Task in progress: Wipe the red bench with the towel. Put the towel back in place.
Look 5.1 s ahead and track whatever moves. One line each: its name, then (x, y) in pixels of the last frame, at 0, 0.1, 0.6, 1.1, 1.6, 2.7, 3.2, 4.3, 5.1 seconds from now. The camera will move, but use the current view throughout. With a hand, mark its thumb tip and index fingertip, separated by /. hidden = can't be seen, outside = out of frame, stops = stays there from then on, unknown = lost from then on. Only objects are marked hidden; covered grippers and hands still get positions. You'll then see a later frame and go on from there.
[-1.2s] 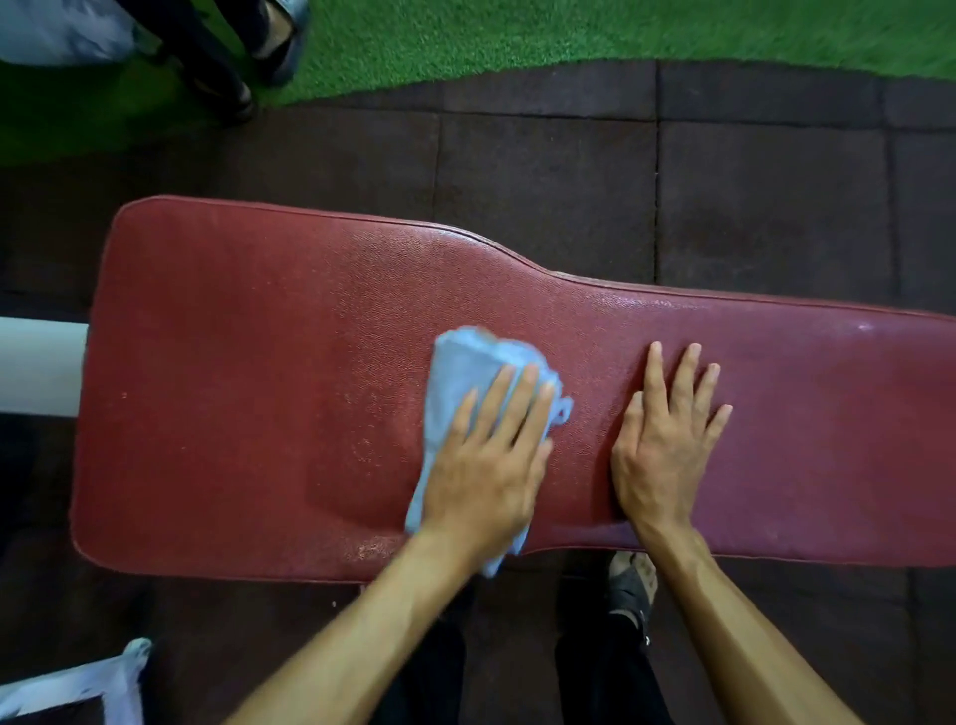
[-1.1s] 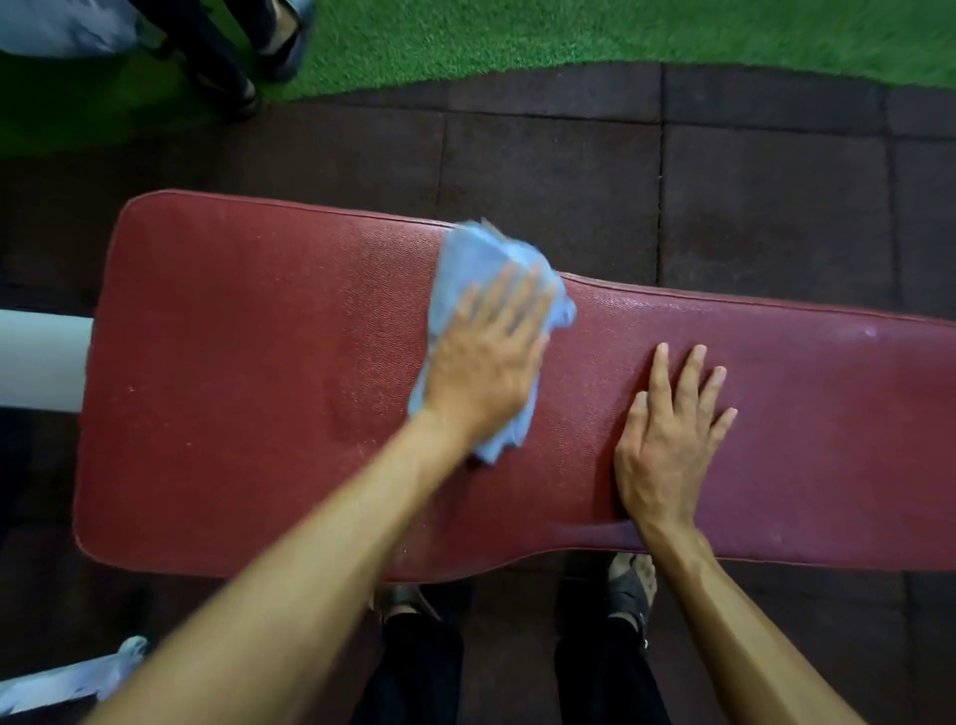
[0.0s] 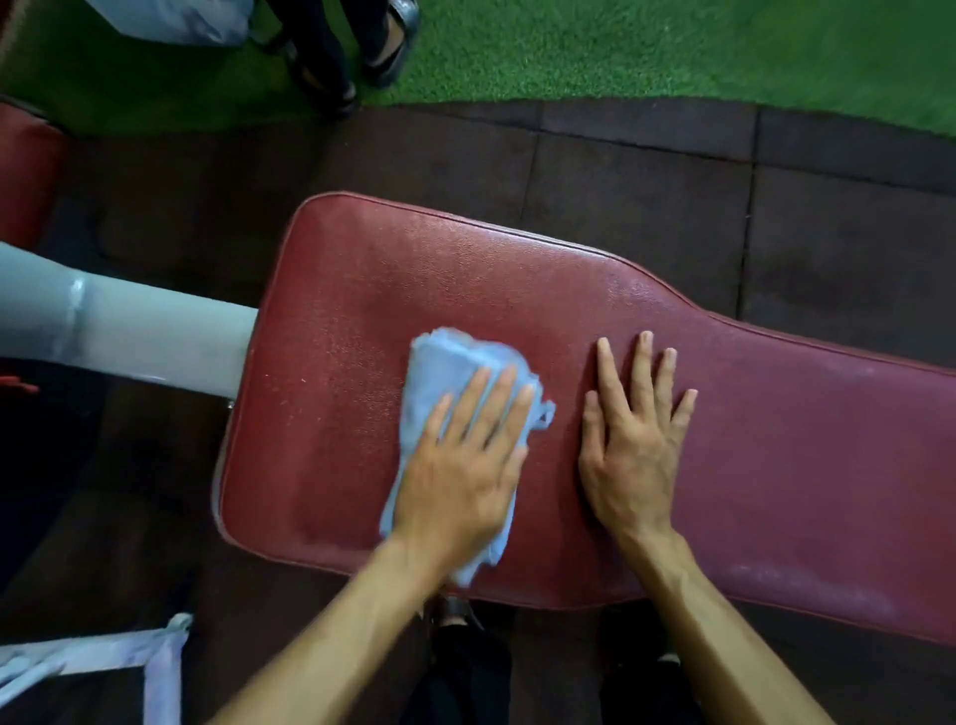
light blue towel: (460, 441) (441, 334) (429, 383) (345, 466) (390, 405) (636, 439) outside hidden hidden
left hand: (517, 444)/(526, 383) (484, 338)/(493, 285) (479, 391)/(496, 341) (409, 479)/(417, 414) (436, 409)/(432, 345) (524, 475)/(515, 413) outside unknown
right hand: (598, 397)/(612, 342) (590, 393)/(609, 339) (583, 395)/(608, 340) (577, 393)/(602, 338) (585, 405)/(605, 351) (637, 491)/(653, 468) outside unknown

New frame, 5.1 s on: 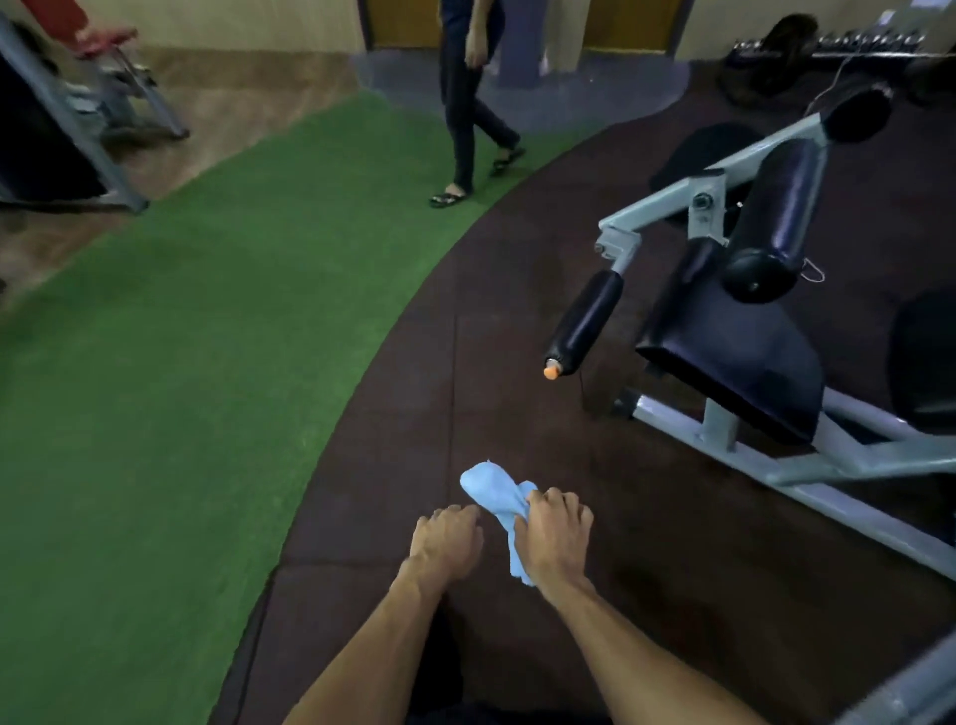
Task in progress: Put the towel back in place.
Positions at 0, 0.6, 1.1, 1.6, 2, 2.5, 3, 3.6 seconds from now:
light blue towel: (506, 508) (493, 268) (500, 151) (497, 67) (503, 22) outside outside outside
left hand: (476, 526)/(472, 528) (464, 271)/(461, 280) (478, 151)/(476, 160) (479, 66)/(476, 76) (488, 26)/(487, 35) outside outside outside
right hand: (521, 515)/(528, 503) (504, 267)/(507, 266) (508, 148)/(510, 149) (503, 64)/(507, 65) (508, 19)/(510, 20) outside outside outside

